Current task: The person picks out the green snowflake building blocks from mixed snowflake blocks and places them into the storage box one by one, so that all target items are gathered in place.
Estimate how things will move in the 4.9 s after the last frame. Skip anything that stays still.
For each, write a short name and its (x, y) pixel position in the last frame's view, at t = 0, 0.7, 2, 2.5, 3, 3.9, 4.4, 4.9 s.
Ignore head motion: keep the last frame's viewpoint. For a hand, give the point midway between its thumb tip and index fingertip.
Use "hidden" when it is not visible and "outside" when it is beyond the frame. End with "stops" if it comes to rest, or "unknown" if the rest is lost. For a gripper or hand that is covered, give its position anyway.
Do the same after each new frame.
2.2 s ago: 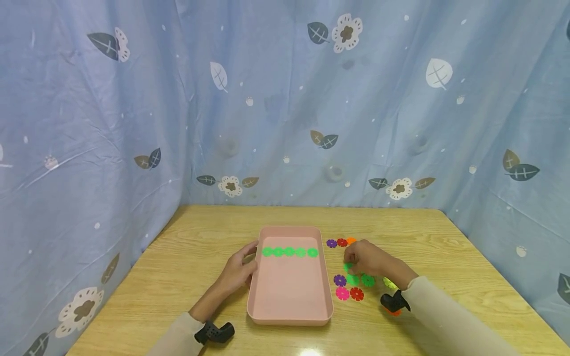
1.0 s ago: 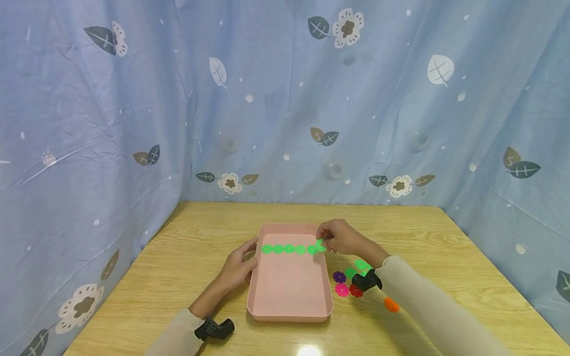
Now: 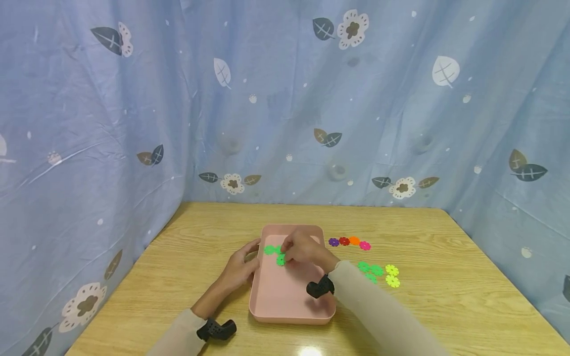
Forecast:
green snowflake block: (281, 260) (268, 259) stops
green snowflake block: (364, 267) (364, 267) (364, 267) (364, 267) (362, 266) (322, 249) (305, 248) (290, 258)
right hand: (284, 258) (275, 257) (354, 256) (362, 271) (362, 270) (323, 248) (308, 247) (294, 256)

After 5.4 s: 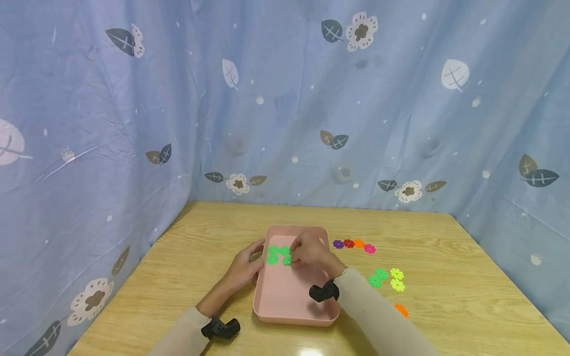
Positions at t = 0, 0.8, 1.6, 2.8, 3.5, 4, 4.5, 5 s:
green snowflake block: (381, 274) (381, 274) hidden (380, 272) (356, 252) (325, 246) (307, 251) (299, 257)
right hand: (292, 258) (287, 255) (330, 241) (383, 277) (356, 252) (326, 245) (308, 251) (302, 256)

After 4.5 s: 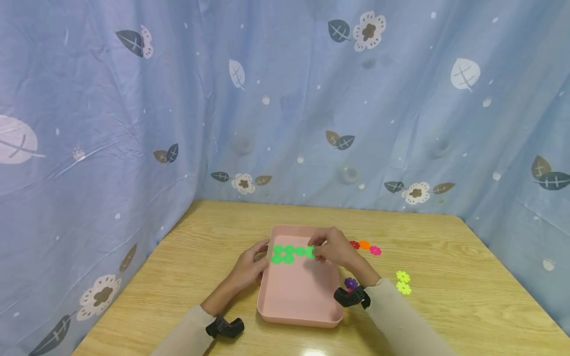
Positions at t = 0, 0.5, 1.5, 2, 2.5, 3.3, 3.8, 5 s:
green snowflake block: (312, 252) (303, 258) stops
green snowflake block: (363, 280) (363, 280) (363, 280) (363, 280) (363, 280) (363, 280) (363, 280) (351, 257)
right hand: (313, 251) (306, 256) (303, 261) (304, 261) (310, 250) (346, 258) (361, 281) (350, 261)

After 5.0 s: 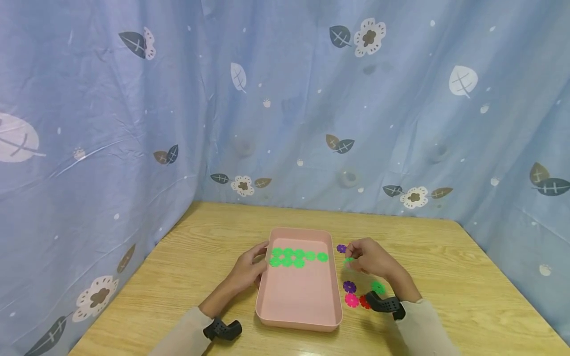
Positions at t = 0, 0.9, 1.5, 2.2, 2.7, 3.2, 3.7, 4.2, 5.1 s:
green snowflake block: (350, 260) (313, 258) (312, 263) stops
green snowflake block: (379, 288) (379, 288) (379, 288) (379, 288) (379, 288) (379, 288) (379, 288) (378, 285) (373, 269)
right hand: (349, 264) (318, 258) (321, 266) (315, 265) (314, 259) (334, 254) (363, 267) (378, 284) (375, 272)

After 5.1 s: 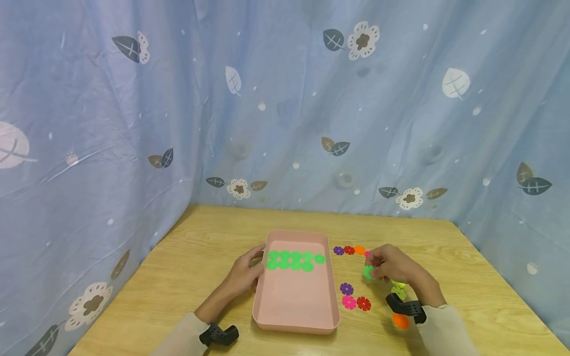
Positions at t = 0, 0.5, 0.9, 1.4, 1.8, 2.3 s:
green snowflake block: (369, 272) (352, 262) (335, 260) (321, 267) stops
right hand: (371, 275) (353, 260) (337, 259) (323, 265) (322, 268) (327, 253)

